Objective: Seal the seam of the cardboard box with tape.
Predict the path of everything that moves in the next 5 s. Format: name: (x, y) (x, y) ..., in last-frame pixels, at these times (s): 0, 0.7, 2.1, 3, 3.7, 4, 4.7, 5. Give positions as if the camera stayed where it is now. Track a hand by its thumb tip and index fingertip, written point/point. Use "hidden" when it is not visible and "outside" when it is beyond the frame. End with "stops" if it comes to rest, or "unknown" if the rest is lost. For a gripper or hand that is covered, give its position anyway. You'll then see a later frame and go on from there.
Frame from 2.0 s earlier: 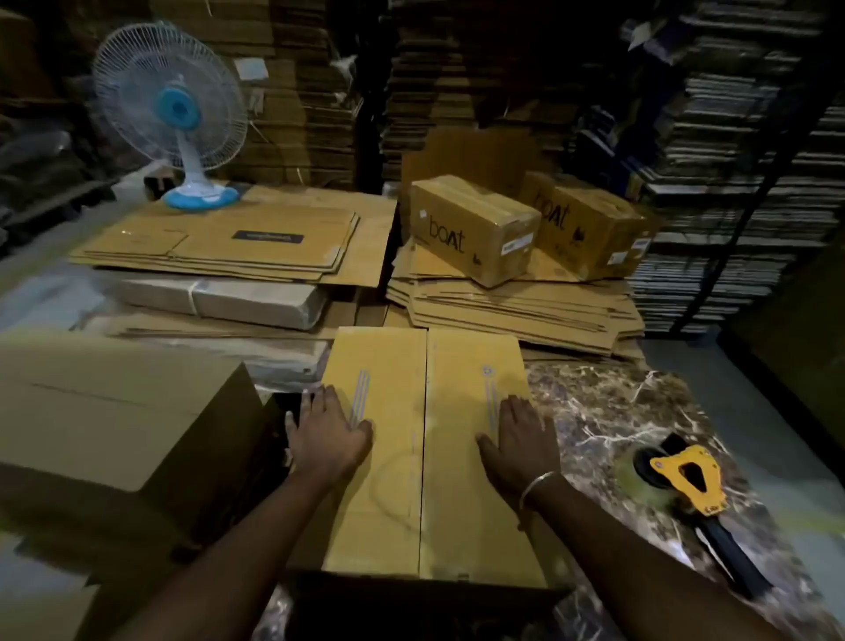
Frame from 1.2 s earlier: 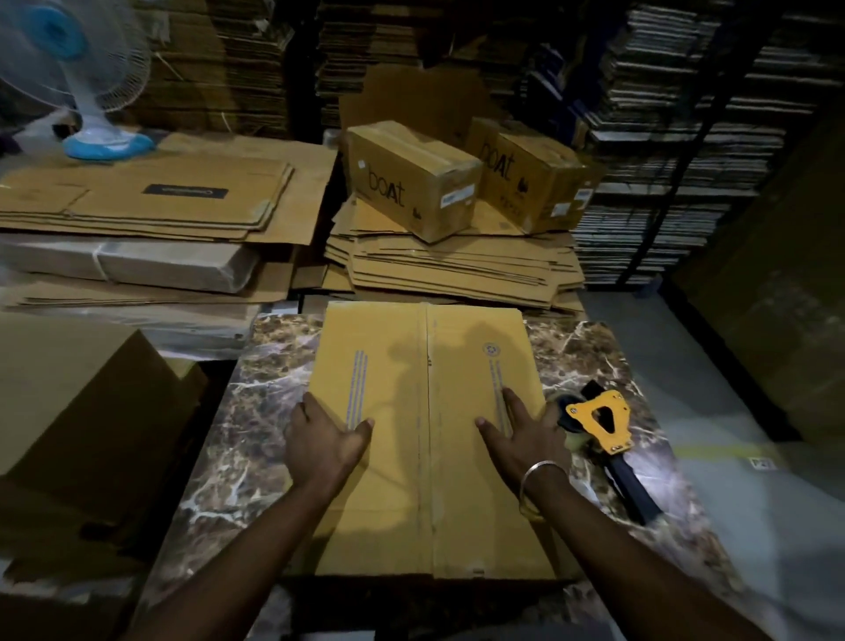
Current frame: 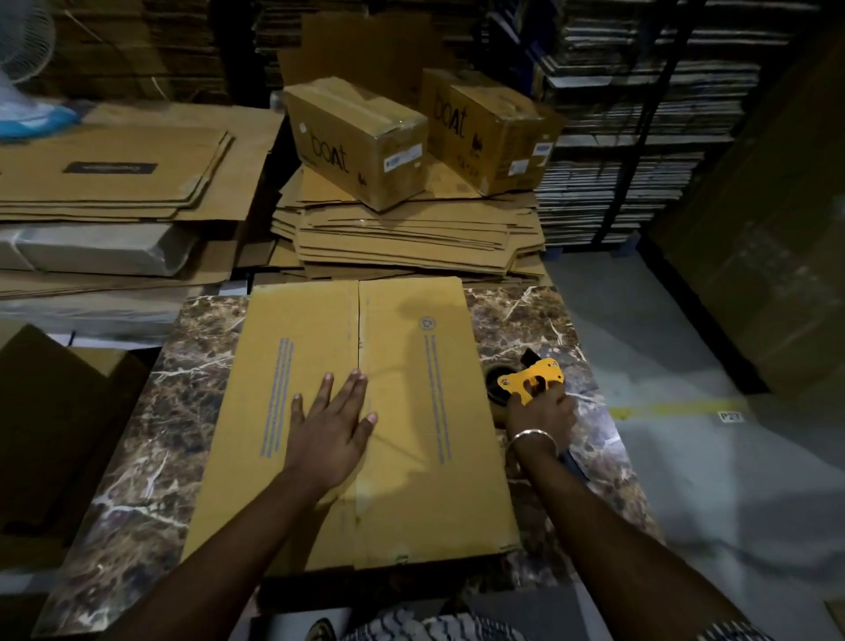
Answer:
yellow and black tape dispenser: (533, 387) (529, 375) (405, 360) stops
left hand: (373, 414)/(360, 373) (372, 410)/(364, 381) (339, 364)/(353, 361) (358, 370)/(372, 377) (355, 355)/(356, 360) (358, 354)/(363, 359) (359, 366)/(377, 369) (371, 371)/(379, 373)
right hand: (515, 398)/(546, 395) (515, 404)/(532, 422) (409, 373)/(379, 411) stops

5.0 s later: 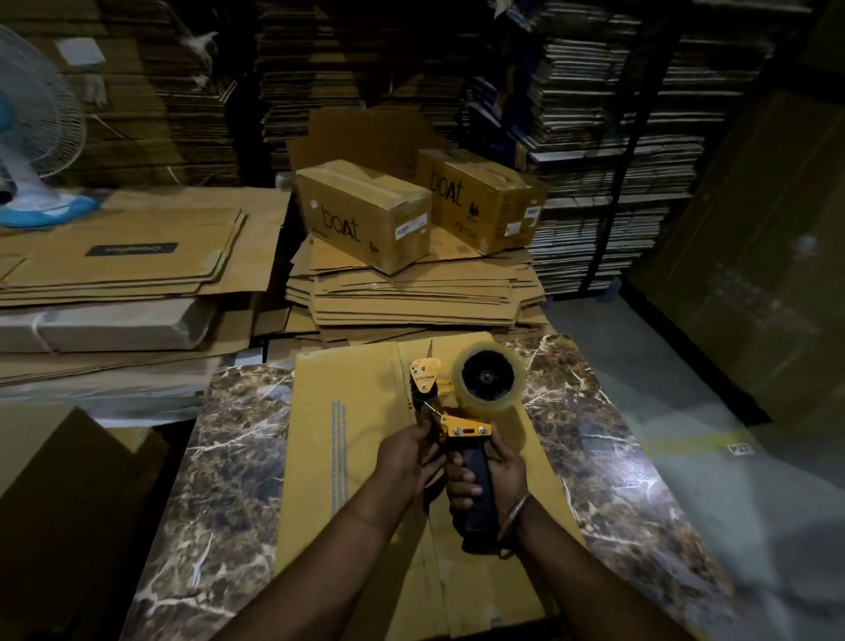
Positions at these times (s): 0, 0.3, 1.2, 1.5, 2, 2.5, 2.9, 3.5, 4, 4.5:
yellow and black tape dispenser: (466, 415) (467, 415) (463, 416) (464, 414) (457, 398) (444, 393) (442, 392) (424, 357) (419, 361) (414, 362)
left hand: (431, 429)/(440, 430) (433, 428)/(436, 426) (420, 426)/(421, 429) (397, 431)/(397, 426) (383, 411)/(416, 450) (402, 409)/(414, 417) (385, 390)/(392, 393) (395, 329)/(396, 337) (395, 327)/(393, 336) (391, 339)/(395, 345)
right hand: (476, 425)/(446, 463) (477, 423)/(446, 460) (476, 424)/(444, 463) (476, 424)/(445, 462) (475, 410)/(446, 453) (462, 401)/(441, 447) (456, 398)/(437, 443) (429, 369)/(414, 410) (421, 373)/(408, 413) (413, 374)/(403, 415)

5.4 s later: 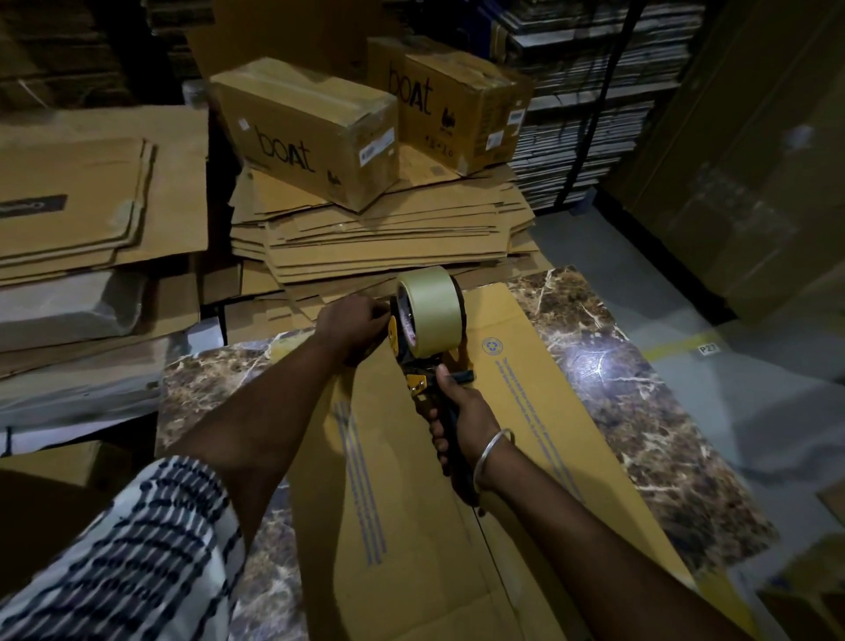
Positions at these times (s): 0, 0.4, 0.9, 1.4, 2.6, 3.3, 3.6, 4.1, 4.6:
large yellow-brown cardboard box: (449, 447) (449, 447) (448, 444) (434, 426) (429, 416) (419, 380) (421, 380) (419, 358) (418, 353)
yellow and black tape dispenser: (432, 350) (452, 405) (455, 413) (438, 383) (464, 447) (475, 421) (479, 435) (470, 403) (496, 441)
left hand: (392, 309)/(387, 314) (401, 306)/(389, 314) (408, 361)/(418, 330) (397, 341)/(403, 312) (429, 396)/(427, 351) (424, 351)/(421, 309) (429, 361)/(438, 324) (436, 360)/(438, 332) (445, 362)/(451, 328)
right hand: (439, 364)/(435, 417) (463, 425)/(466, 484) (465, 437)/(469, 497) (448, 401)/(456, 460) (478, 471)/(486, 538) (489, 447)/(490, 507) (495, 464)/(496, 522) (482, 422)/(491, 484) (508, 472)/(513, 527)

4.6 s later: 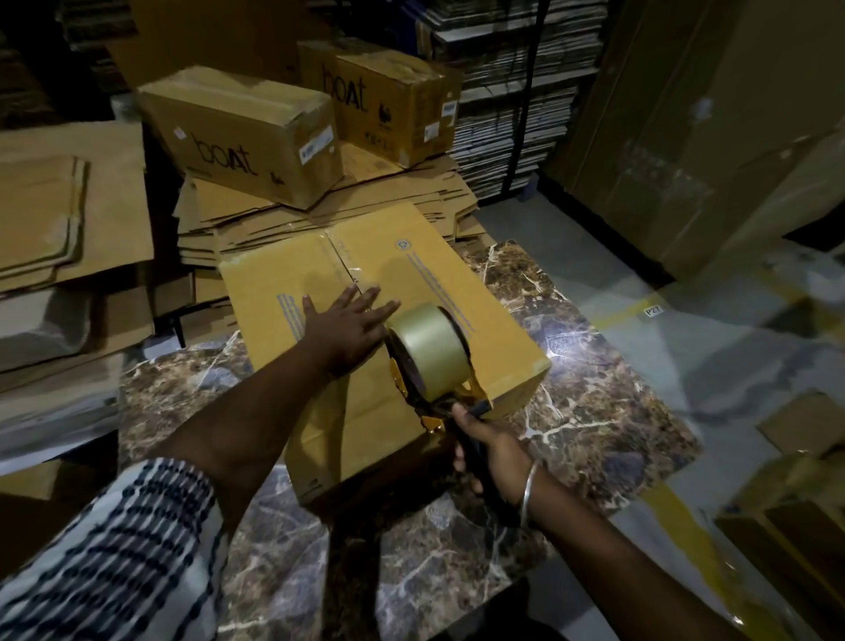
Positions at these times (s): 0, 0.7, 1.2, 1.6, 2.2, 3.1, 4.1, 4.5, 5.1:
large yellow-brown cardboard box: (374, 333) (371, 320) (376, 318) (380, 322) (378, 331) (392, 331) (406, 334) (414, 328) (415, 321)
yellow and black tape dispenser: (436, 382) (427, 345) (467, 392) (471, 401) (483, 427) (498, 455) (497, 454) (524, 448) (560, 432)
left hand: (393, 329)/(396, 298) (386, 333)/(388, 312) (397, 328)/(406, 308) (425, 359)/(430, 337) (425, 355)/(438, 332) (446, 374)/(467, 364) (438, 398)/(463, 388) (461, 399)/(452, 394) (452, 396)/(477, 375)
right hand: (446, 404)/(459, 456) (443, 363)/(433, 392) (481, 421)/(491, 467) (493, 435)/(493, 475) (504, 466)/(493, 487) (517, 491)/(506, 500) (527, 499)/(505, 489) (548, 485)/(525, 482) (581, 465)/(557, 476)

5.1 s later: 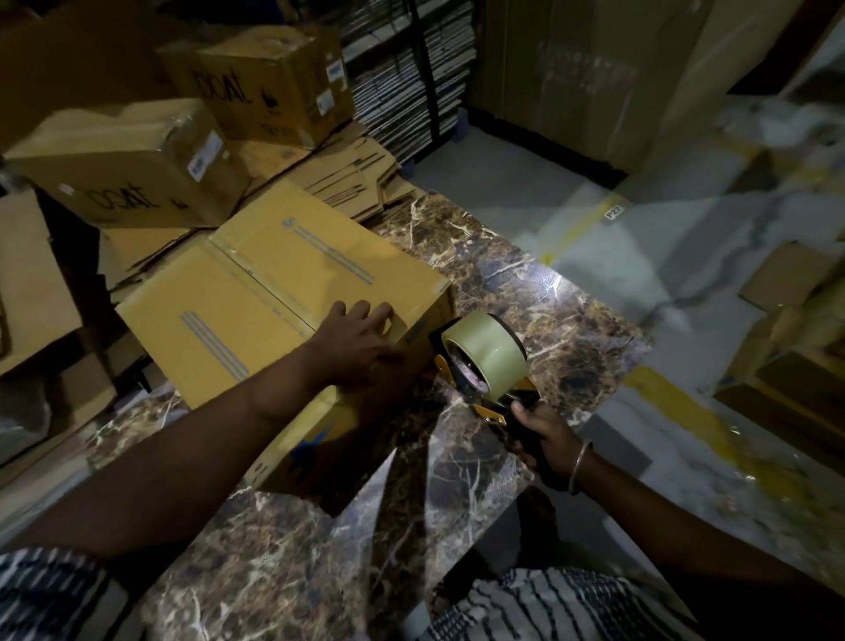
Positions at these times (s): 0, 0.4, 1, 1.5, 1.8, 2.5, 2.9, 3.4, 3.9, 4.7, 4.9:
large yellow-brown cardboard box: (288, 320) (285, 320) (287, 328) (295, 367) (282, 383) (287, 375) (293, 377) (364, 336) (362, 347) stops
yellow and black tape dispenser: (488, 375) (488, 360) (452, 314) (338, 338) (327, 335) (327, 343) (284, 340) (225, 413) (197, 403) (182, 410) (196, 409)
left hand: (383, 372)/(404, 343) (386, 376)/(398, 298) (395, 362)/(369, 316) (358, 451)/(363, 407) (355, 469)/(329, 434) (347, 421)/(300, 492) (348, 431)/(314, 471) (322, 465)/(300, 448) (206, 462)/(229, 451) (226, 443)/(239, 432) (213, 457)/(225, 450)
right hand: (507, 402)/(502, 416) (506, 389)/(503, 419) (469, 347)/(464, 388) (355, 363)/(367, 407) (353, 347)/(346, 410) (351, 359)/(348, 416) (323, 342)/(329, 408) (260, 408)/(291, 459) (232, 404)/(269, 456) (222, 412)/(254, 466) (235, 409)/(259, 471)

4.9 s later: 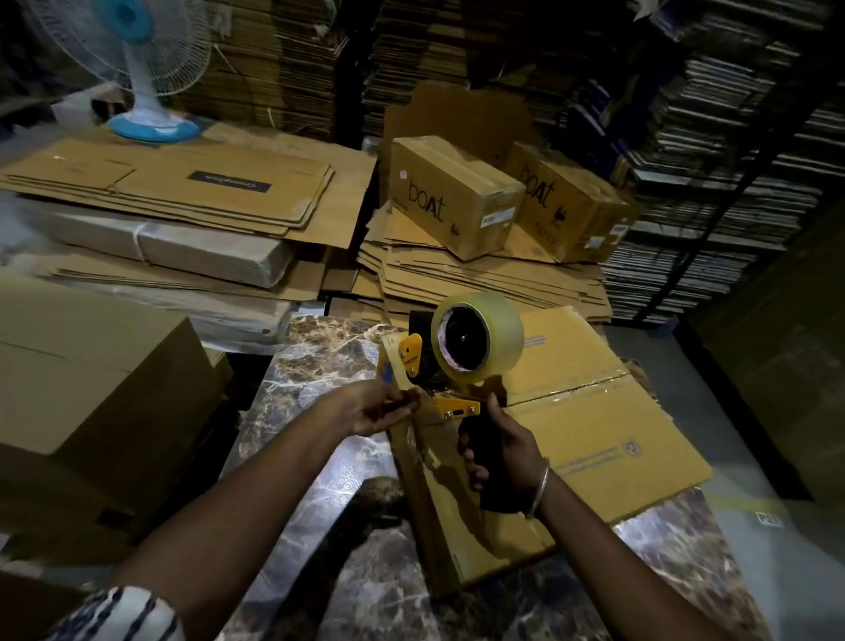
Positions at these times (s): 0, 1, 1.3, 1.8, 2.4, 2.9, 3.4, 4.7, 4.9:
yellow and black tape dispenser: (465, 371) (437, 377) (429, 360) (422, 366) (417, 357) (416, 362) (415, 358) (455, 408) (453, 406)
left hand: (400, 401)/(412, 403) (387, 350)/(389, 353) (388, 328)/(395, 330) (384, 324)/(384, 329) (377, 325)/(384, 329) (387, 330)/(387, 334) (386, 333)/(382, 352) (389, 325)/(399, 338) (408, 339)/(414, 341)
right hand: (485, 393)/(461, 443) (447, 399)/(441, 446) (433, 375)/(426, 430) (429, 385)/(417, 430) (420, 374)/(414, 430) (424, 380)/(423, 431) (425, 373)/(426, 424) (467, 431)/(463, 484) (459, 427)/(460, 484)

